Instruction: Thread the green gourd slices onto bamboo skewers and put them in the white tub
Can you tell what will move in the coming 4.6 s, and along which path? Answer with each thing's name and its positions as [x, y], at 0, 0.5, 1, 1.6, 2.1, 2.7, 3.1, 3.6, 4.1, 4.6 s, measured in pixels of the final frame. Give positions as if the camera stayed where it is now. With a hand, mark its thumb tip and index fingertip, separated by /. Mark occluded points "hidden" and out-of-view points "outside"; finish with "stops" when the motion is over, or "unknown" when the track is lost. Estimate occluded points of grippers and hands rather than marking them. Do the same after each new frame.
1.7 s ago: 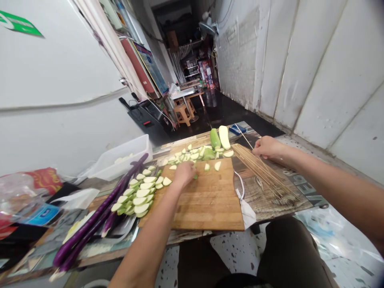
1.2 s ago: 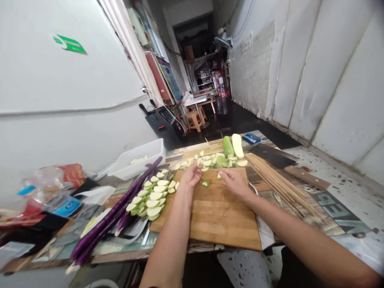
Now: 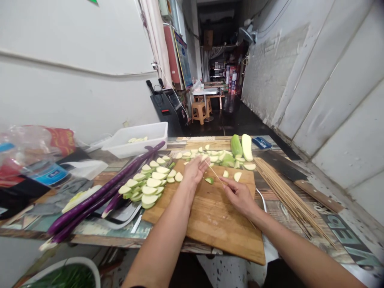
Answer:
green gourd slice: [203, 158] [204, 158] [205, 158] [206, 159] [207, 159] [209, 160] [210, 160] [211, 161] [218, 165] [220, 166]
left hand: [202, 157]/[202, 156] [202, 157]/[202, 157] [203, 157]/[202, 157] [205, 157]/[205, 157] [205, 156]/[206, 156] [207, 157]/[207, 158] [209, 159]/[209, 159] [210, 159]/[210, 159] [219, 163]/[219, 163] [220, 163]/[219, 164]
right hand: [225, 186]/[219, 178] [226, 186]/[219, 178] [226, 186]/[219, 178] [225, 185]/[218, 180] [224, 183]/[217, 184] [225, 184]/[219, 182] [225, 181]/[220, 184] [225, 179]/[220, 183] [227, 179]/[227, 187] [226, 178]/[224, 184]

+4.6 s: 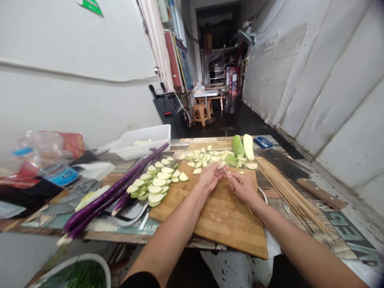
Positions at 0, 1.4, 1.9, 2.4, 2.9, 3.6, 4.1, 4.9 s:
green gourd slice: [221, 165] [230, 168] [225, 169] [220, 175] stops
green gourd slice: [184, 177] hidden [208, 150] [203, 153] [206, 154] [205, 153] [206, 155] [203, 154]
right hand: [228, 176]/[226, 182] [233, 174]/[231, 181] [229, 178]/[225, 181] [226, 182]/[219, 182] [225, 182]/[220, 183] [225, 182]/[219, 183] [223, 180]/[218, 183] [223, 181]/[219, 187]

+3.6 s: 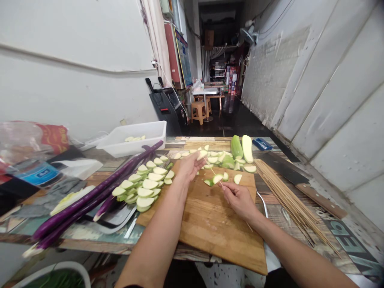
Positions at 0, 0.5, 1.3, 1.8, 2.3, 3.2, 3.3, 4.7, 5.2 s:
green gourd slice: [202, 154] [203, 157] [200, 155] [201, 156] [203, 157] [208, 159] stops

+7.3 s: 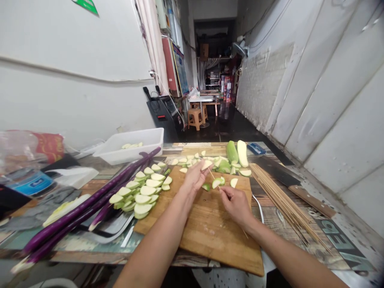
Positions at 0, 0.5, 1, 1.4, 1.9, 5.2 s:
green gourd slice: [206, 165] [207, 165] [209, 166] [209, 166] [212, 166] [291, 191]
left hand: [204, 161]/[206, 160] [205, 161]/[207, 160] [207, 161]/[208, 161] [206, 162]/[207, 161] [208, 161]/[210, 162] [300, 190]/[288, 191]

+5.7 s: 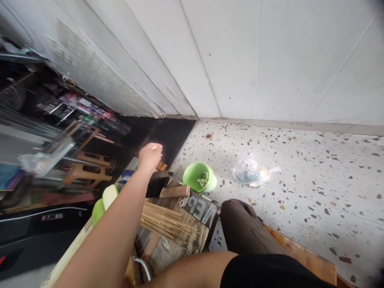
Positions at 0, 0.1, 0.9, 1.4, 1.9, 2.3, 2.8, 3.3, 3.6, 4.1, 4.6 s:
left hand: [166, 148]/[164, 148] [173, 150]/[170, 151] outside outside outside outside outside outside outside outside outside

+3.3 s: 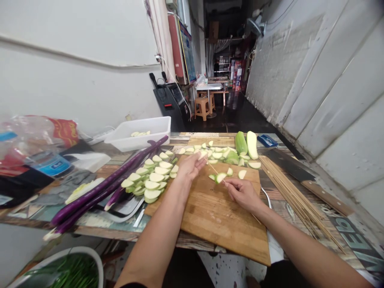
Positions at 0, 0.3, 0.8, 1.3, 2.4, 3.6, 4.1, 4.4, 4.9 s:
bamboo skewer: [235, 194] [235, 193] [234, 193] [235, 194] [229, 191] [229, 187] [228, 187] [230, 189] [241, 184]
green gourd slice: [221, 178] [221, 177] [221, 176] [222, 176] [217, 173] [218, 169] [217, 170] [218, 170] [236, 160]
green gourd slice: [203, 154] [203, 155] [204, 156] [208, 157] [205, 155] [209, 157] [209, 157] [210, 158] [206, 159]
left hand: [201, 154]/[200, 153] [201, 154]/[200, 154] [204, 155]/[202, 155] [206, 155]/[204, 155] [203, 154]/[202, 153] [208, 156]/[207, 156] [206, 152]/[209, 152] [209, 155]/[211, 153] [208, 159]/[208, 153]
right hand: [225, 184]/[221, 187] [225, 183]/[221, 187] [224, 183]/[224, 189] [226, 182]/[229, 192] [219, 178]/[220, 185] [220, 174]/[223, 185] [219, 175]/[222, 185] [220, 175]/[222, 184] [236, 164]/[236, 172]

